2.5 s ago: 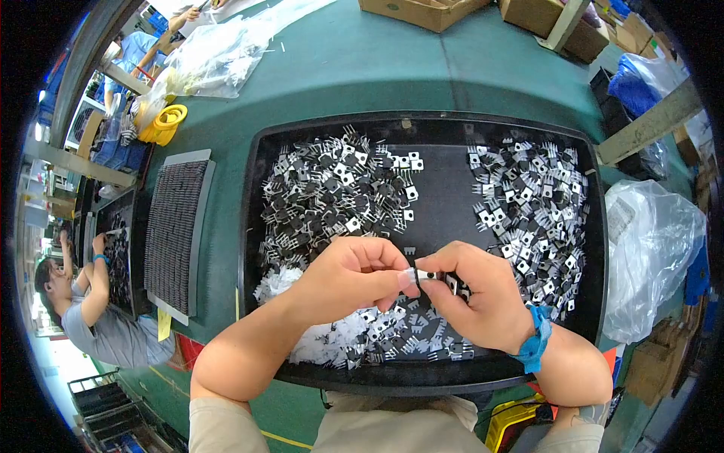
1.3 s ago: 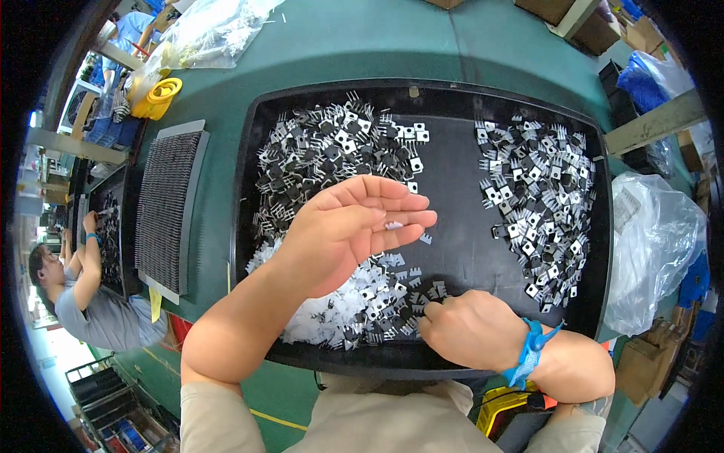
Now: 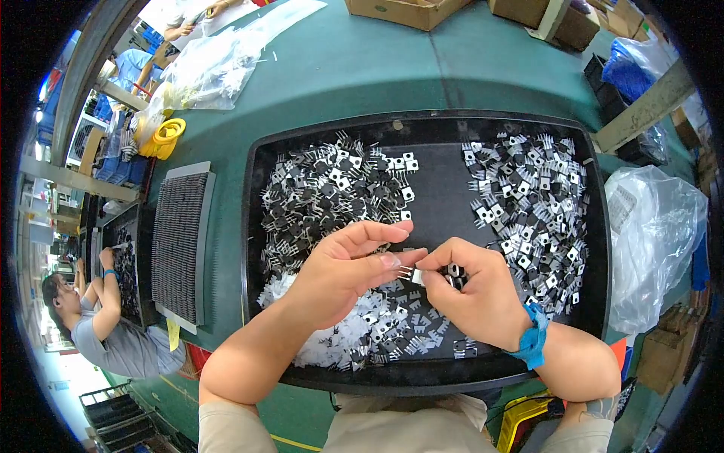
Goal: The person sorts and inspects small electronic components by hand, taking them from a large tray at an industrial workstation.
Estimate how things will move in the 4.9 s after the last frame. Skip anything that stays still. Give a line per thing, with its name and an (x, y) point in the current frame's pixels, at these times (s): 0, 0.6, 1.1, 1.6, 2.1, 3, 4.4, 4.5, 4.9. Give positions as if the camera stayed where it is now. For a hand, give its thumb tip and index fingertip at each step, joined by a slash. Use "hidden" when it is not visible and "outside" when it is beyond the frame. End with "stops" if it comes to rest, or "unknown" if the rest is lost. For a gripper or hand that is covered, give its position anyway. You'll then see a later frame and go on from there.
small white plastic sleeve: (390, 260) (401, 266) (407, 263) (405, 278) (409, 270) hidden hidden hidden hidden
left hand: (393, 258)/(403, 234) (401, 266)/(410, 237) (401, 264)/(409, 262) (402, 277)/(406, 278) (405, 272)/(409, 270) (278, 175)/(283, 155) (323, 316)/(327, 303) (321, 315)/(326, 301) (297, 285)/(301, 284)
right hand: (428, 275)/(429, 270) (425, 270)/(421, 263) (437, 265)/(433, 258) (425, 276)/(423, 270) (430, 269)/(424, 259) (444, 238)/(438, 215) (402, 274)/(398, 251) (407, 306)/(403, 290) (415, 331)/(414, 321)

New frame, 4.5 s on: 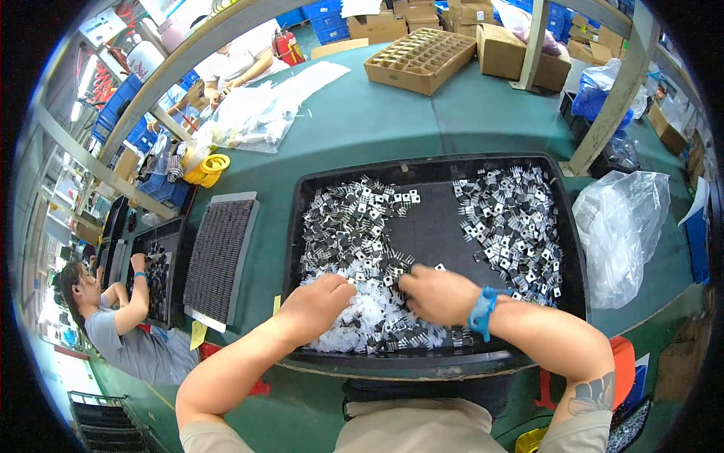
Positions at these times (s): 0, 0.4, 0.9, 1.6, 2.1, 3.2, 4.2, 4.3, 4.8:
handful of white plastic sleeves: hidden (320, 271) (325, 289) (347, 290) (403, 249) (396, 268) (417, 263) (418, 259) (416, 248)
left hand: (345, 305)/(350, 293) (330, 274)/(333, 276) (345, 295)/(338, 296) (356, 268)/(361, 267) (422, 248)/(421, 243) (407, 253)/(414, 261) (431, 272)/(430, 275) (432, 269)/(431, 271) (429, 250)/(436, 252)
right hand: (414, 303)/(410, 290) (420, 318)/(419, 310) (421, 326)/(416, 316) (410, 315)/(401, 300) (427, 263)/(431, 270) (433, 281)/(437, 263) (441, 274)/(437, 264) (443, 274)/(438, 263) (446, 317)/(442, 300)

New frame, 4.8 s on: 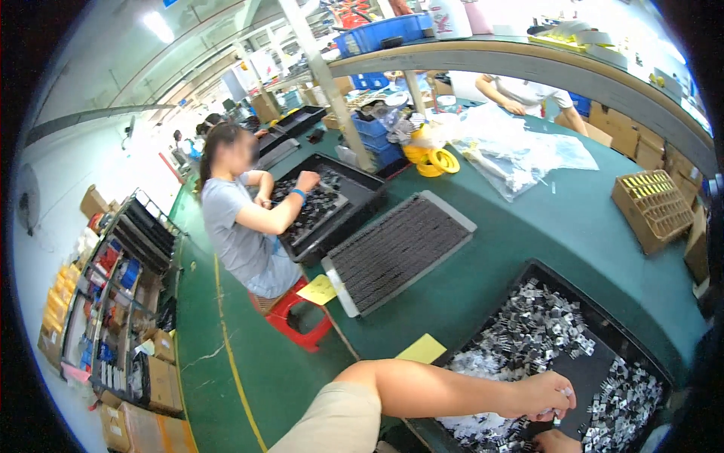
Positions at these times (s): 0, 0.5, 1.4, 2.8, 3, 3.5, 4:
handful of white plastic sleeves: (562, 394) (540, 409) (540, 412) (542, 405) (543, 405) (537, 409) (546, 398)
black three-pin transistor: hidden hidden (572, 422) (566, 424) (563, 425) (552, 426) hidden
left hand: (569, 405)/(569, 408) (561, 394)/(560, 410) (547, 424)/(549, 428) (551, 421)/(550, 424) (552, 421)/(550, 423) (545, 424)/(540, 426) (550, 410)/(554, 407)
right hand: outside/(539, 444) (519, 452)/(523, 447) (570, 428)/(577, 416) (563, 430)/(572, 420) (561, 431)/(570, 420) (551, 431)/(556, 422) (572, 416)/(573, 408)

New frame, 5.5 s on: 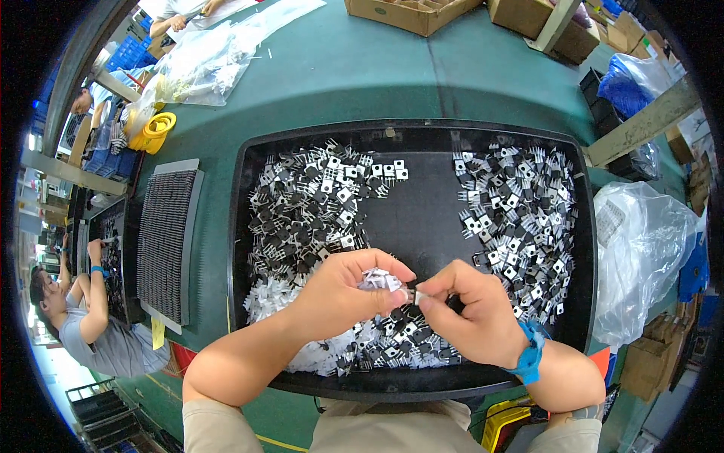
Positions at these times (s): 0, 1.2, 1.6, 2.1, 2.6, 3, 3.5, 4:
left hand: (405, 294)/(409, 279) (409, 300)/(405, 303) (387, 266)/(399, 279) (395, 275)/(405, 278) (406, 296)/(412, 290) (405, 297)/(412, 293) (407, 296)/(405, 297) (401, 294)/(401, 296)
right hand: (425, 303)/(427, 293) (419, 294)/(417, 290) (415, 323)/(420, 304) (433, 292)/(438, 279) (437, 294)/(440, 276) (429, 298)/(433, 280) (427, 289)/(431, 281) (431, 264)/(418, 276)

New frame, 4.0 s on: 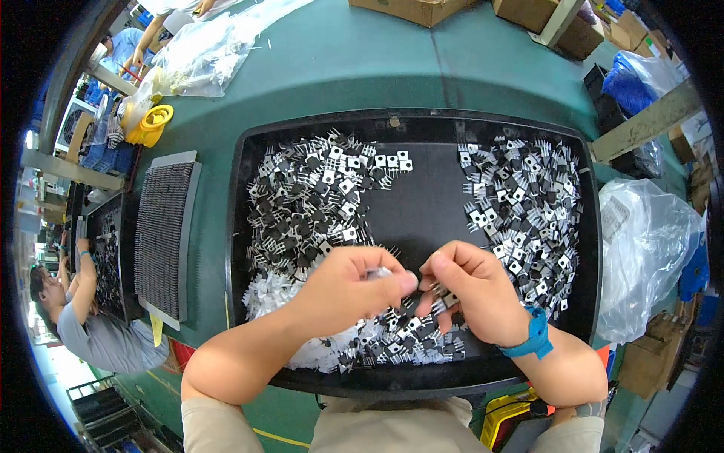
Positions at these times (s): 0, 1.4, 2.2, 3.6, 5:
handful of white plastic sleeves: (380, 274) (383, 279) (381, 277) (380, 278) (377, 260)
left hand: (407, 289)/(407, 291) (409, 291)/(416, 283) (410, 288)/(414, 281) (410, 285)/(416, 282) (389, 253)/(405, 248)
right hand: (438, 258)/(425, 271) (437, 276)/(441, 270) (438, 276)/(440, 270) (435, 278)/(439, 271) (420, 288)/(410, 286)

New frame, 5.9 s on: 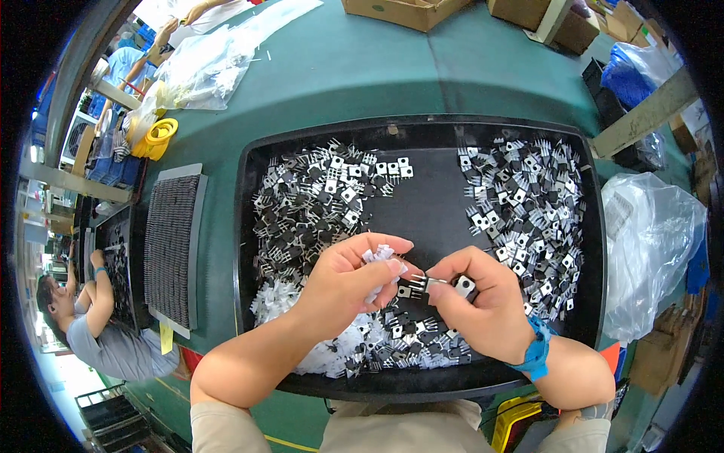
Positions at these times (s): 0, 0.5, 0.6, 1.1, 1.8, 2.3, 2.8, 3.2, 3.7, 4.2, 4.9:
handful of white plastic sleeves: (379, 263) (382, 267) (383, 267) (384, 267) (377, 278) (380, 282) (372, 296) (376, 290) (382, 290) (388, 295) (391, 301)
black three-pin transistor: (433, 283) (429, 284) (428, 289) (428, 286) (432, 281) (421, 295) hidden hidden hidden hidden hidden
black three-pin transistor: hidden hidden hidden hidden hidden hidden hidden hidden (454, 264) (437, 282) (430, 282)
left hand: (396, 263)/(407, 244) (398, 270)/(411, 257) (398, 270)/(411, 257) (400, 269)/(411, 257) (395, 271)/(407, 262) (410, 291)/(407, 290) (395, 266)/(403, 274) (388, 264)/(416, 255) (396, 271)/(413, 261) (400, 276)/(421, 266) (406, 280)/(422, 278)
right hand: (433, 287)/(436, 281) (429, 287)/(434, 283) (429, 290)/(433, 284) (430, 289)/(434, 283) (438, 284)/(440, 276) (428, 297)/(428, 287) (425, 276)/(427, 278) (418, 298)/(412, 290) (447, 275)/(450, 258) (439, 288)/(445, 275) (433, 287)/(441, 278)

